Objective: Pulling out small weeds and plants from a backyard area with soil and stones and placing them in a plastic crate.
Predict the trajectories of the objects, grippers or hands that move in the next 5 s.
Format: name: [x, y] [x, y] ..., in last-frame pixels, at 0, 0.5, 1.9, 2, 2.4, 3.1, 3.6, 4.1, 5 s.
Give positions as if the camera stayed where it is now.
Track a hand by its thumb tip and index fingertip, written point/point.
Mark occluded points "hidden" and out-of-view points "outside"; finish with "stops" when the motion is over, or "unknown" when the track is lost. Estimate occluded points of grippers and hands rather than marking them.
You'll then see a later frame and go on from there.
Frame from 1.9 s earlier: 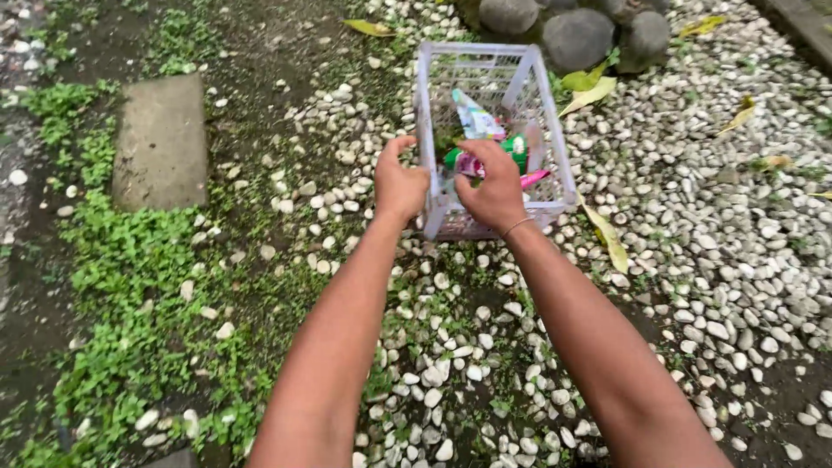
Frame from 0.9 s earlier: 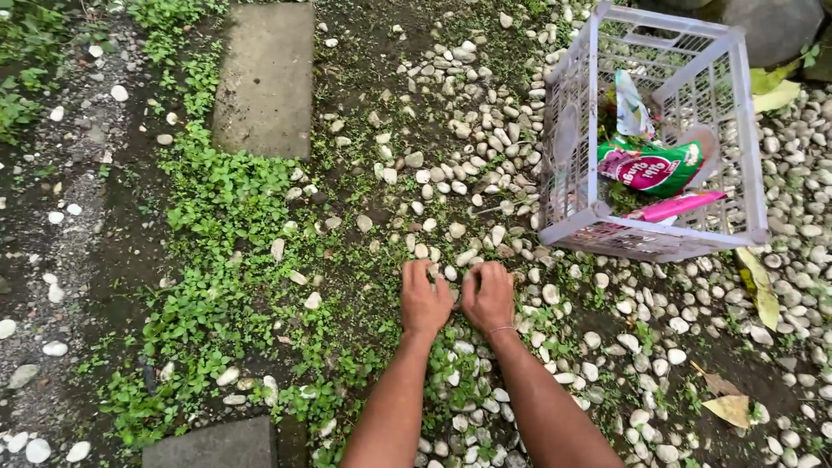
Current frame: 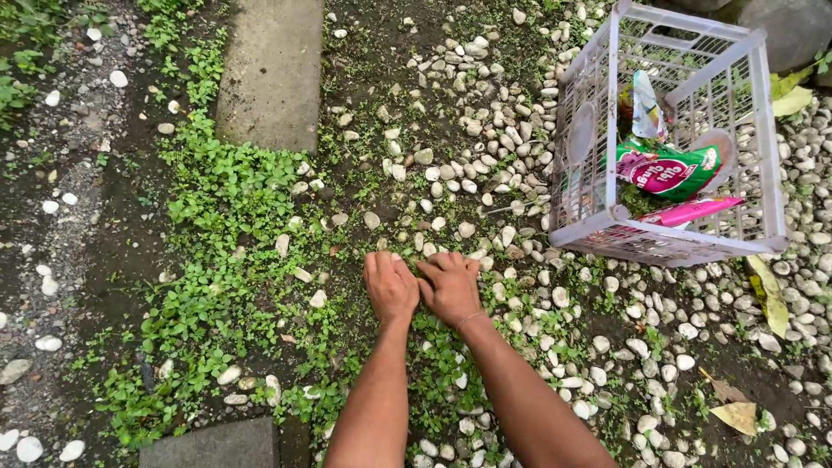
left hand: [391, 257]/[399, 260] [402, 250]/[399, 245] [334, 237]/[341, 248] [333, 240]/[341, 253] [336, 237]/[340, 250] [342, 239]/[344, 248] [350, 247]/[350, 245] [346, 246]/[347, 244] [303, 244]/[299, 243]
right hand: [418, 278]/[418, 266] [429, 258]/[431, 261] [430, 249]/[430, 250] [420, 234]/[417, 233] [400, 230]/[401, 233] [334, 212]/[333, 207] [303, 220]/[304, 223] [336, 216]/[341, 213] [328, 217]/[329, 220]

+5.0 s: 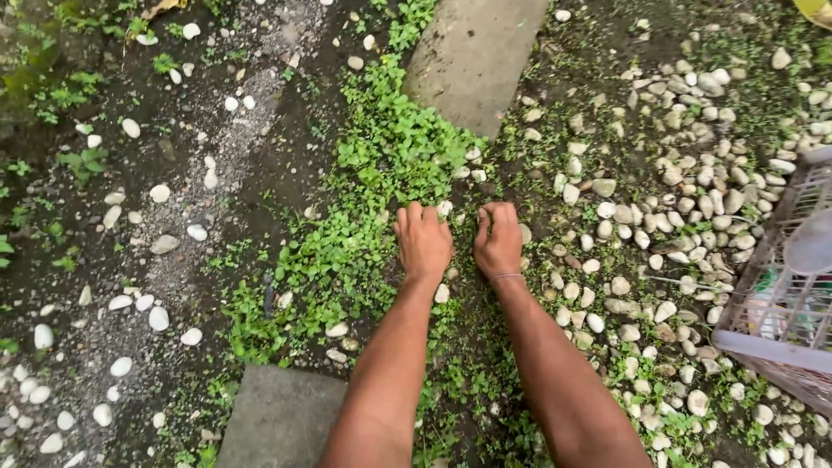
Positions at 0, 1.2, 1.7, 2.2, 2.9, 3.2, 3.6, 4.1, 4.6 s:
left hand: [440, 222]/[437, 219] [417, 196]/[414, 206] [414, 192]/[409, 199] [402, 185]/[397, 194] [425, 182]/[407, 186] [404, 174]/[402, 177] [434, 172]/[402, 168] [417, 172]/[405, 171] [417, 180]/[415, 177]
right hand: [482, 209]/[481, 213] [456, 215]/[448, 212] [441, 191]/[439, 194] [440, 195]/[435, 181] [431, 187]/[436, 185] [442, 183]/[445, 172] [446, 189]/[443, 183] [461, 173]/[457, 170] [463, 180]/[461, 178]

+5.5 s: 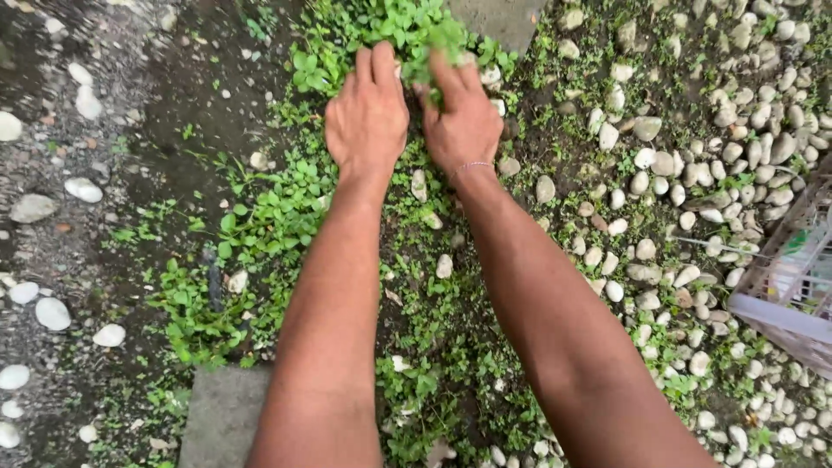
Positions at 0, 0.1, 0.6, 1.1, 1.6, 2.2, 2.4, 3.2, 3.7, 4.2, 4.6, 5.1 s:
bunch of green weeds: [442, 45] [444, 68] [471, 59] [442, 53] [443, 56] [448, 53] [456, 49] [463, 44] [509, 47] [443, 59] [433, 53] [430, 65]
bunch of green weeds: hidden hidden hidden hidden hidden [381, 17] [385, 18] [397, 16] [395, 27] [394, 22] [386, 25] outside
left hand: [390, 66]/[380, 55] [394, 63]/[375, 34] [386, 69]/[372, 64] [393, 64]/[377, 64] [399, 52]/[386, 51] [388, 19]/outside [383, 21]/[372, 23] [397, 15]/[382, 26] [407, 10]/[390, 39] [410, 3]/[381, 36] [389, 17]/[374, 19] outside
right hand: [426, 78]/[426, 44] [445, 96]/[431, 66] [451, 60]/[511, 33] [427, 65]/[459, 9] [446, 79]/[450, 43] [458, 78]/[447, 42] [457, 62]/[451, 44] [455, 29]/[453, 54] [481, 33]/[520, 39] [451, 69]/[443, 39] [440, 81]/[444, 32] [443, 83]/[437, 40]

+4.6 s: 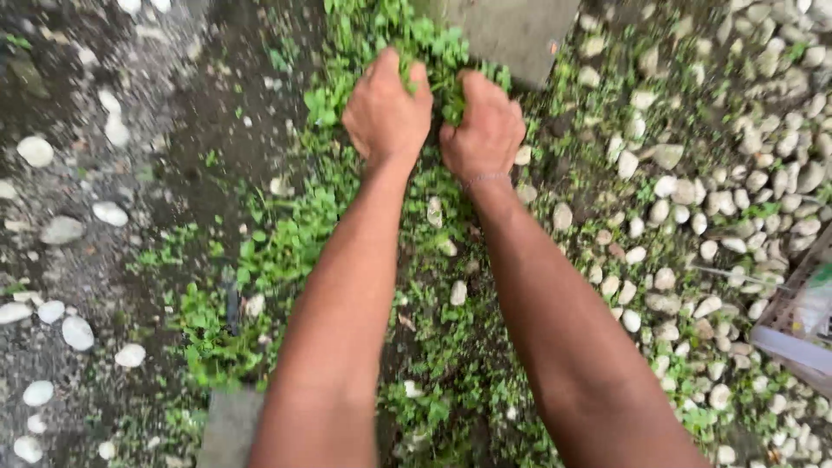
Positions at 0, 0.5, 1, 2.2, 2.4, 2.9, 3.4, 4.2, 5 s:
bunch of green weeds: [454, 99] [450, 111] [457, 104] [463, 100] [465, 99] [491, 104] [466, 124] [470, 107] [384, 69]
bunch of green weeds: [408, 73] [409, 33] [442, 75] [382, 94] [430, 129] [430, 125] [428, 126] [420, 122] [404, 119]
left hand: [412, 66]/[397, 68] [430, 29]/[391, 32] [441, 82]/[428, 68] [379, 81]/[387, 102] [434, 126]/[426, 133] [429, 123]/[424, 140] [431, 119]/[423, 131] [423, 114]/[413, 122] [406, 106]/[403, 112]
right hand: [460, 124]/[464, 81] [463, 128]/[458, 88] [465, 116]/[468, 86] [471, 113]/[484, 69] [473, 107]/[461, 85] [464, 98]/[507, 96] [462, 118]/[458, 120] [467, 113]/[463, 103] [384, 83]/[360, 66]

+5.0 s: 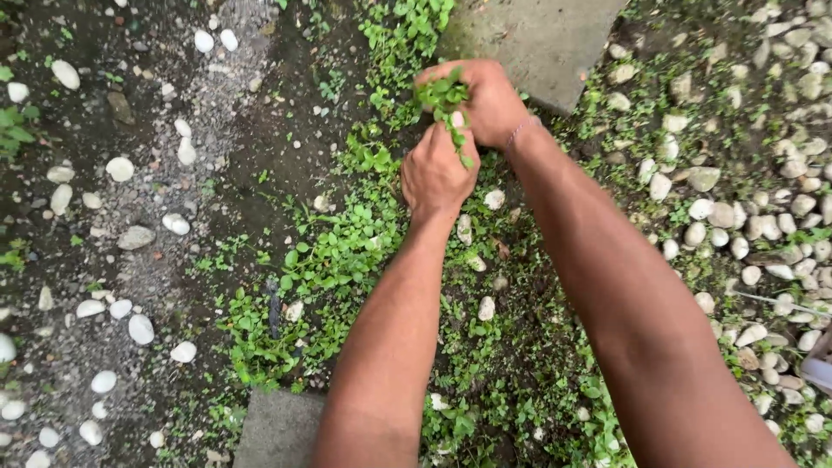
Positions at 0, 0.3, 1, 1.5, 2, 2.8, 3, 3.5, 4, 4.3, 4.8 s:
bunch of green weeds: [441, 92] [461, 95] [480, 84] [422, 71] [424, 91] [410, 106] [428, 85] [500, 157] [507, 208] [503, 194] [513, 228]
bunch of green weeds: [456, 138] [458, 138] [458, 138] [450, 135] [452, 140] [471, 148] [470, 148] [466, 139] [468, 136] [466, 186] [478, 204]
left hand: [459, 125]/[455, 132] [464, 125]/[456, 125] [463, 128]/[456, 128] [455, 125]/[455, 137] [455, 127]/[452, 139] [470, 136]/[463, 141] [468, 134]/[462, 142] [469, 127]/[468, 144] [471, 124]/[472, 138] [481, 179]/[477, 202] [484, 208]/[477, 206]
right hand: [440, 105]/[420, 89] [484, 114]/[451, 101] [472, 93]/[456, 96] [414, 99]/[408, 93] [442, 98]/[423, 91] [423, 113]/[417, 107] [435, 103]/[426, 93] [497, 177]/[489, 147] [505, 211]/[504, 194] [494, 202]/[530, 139] [504, 240]/[503, 228]

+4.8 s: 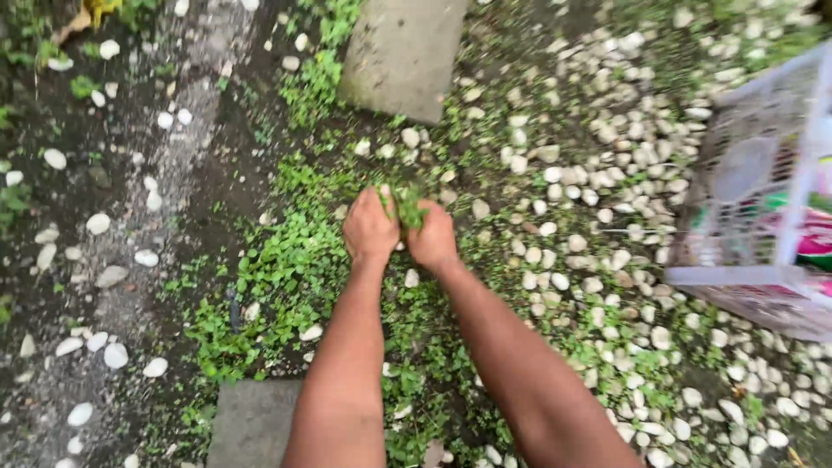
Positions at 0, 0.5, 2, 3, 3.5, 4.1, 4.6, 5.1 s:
bunch of green weeds: [411, 208] [586, 198] [804, 271] [804, 271] hidden hidden hidden hidden
bunch of green weeds: [383, 200] [546, 185] [807, 285] hidden hidden hidden hidden hidden
left hand: [384, 197]/[381, 200] [570, 191]/[549, 174] [545, 253]/[533, 248] [452, 211]/[442, 218] [446, 218]/[438, 228] [411, 198]/[416, 208] [392, 195]/[385, 202] [388, 186]/[387, 196]
right hand: [408, 220]/[407, 214] [565, 203]/[565, 201] [632, 268]/[627, 254] [519, 213]/[521, 210] [459, 203]/[455, 197] [451, 185]/[455, 196] [450, 194]/[447, 197] [428, 205]/[423, 208]

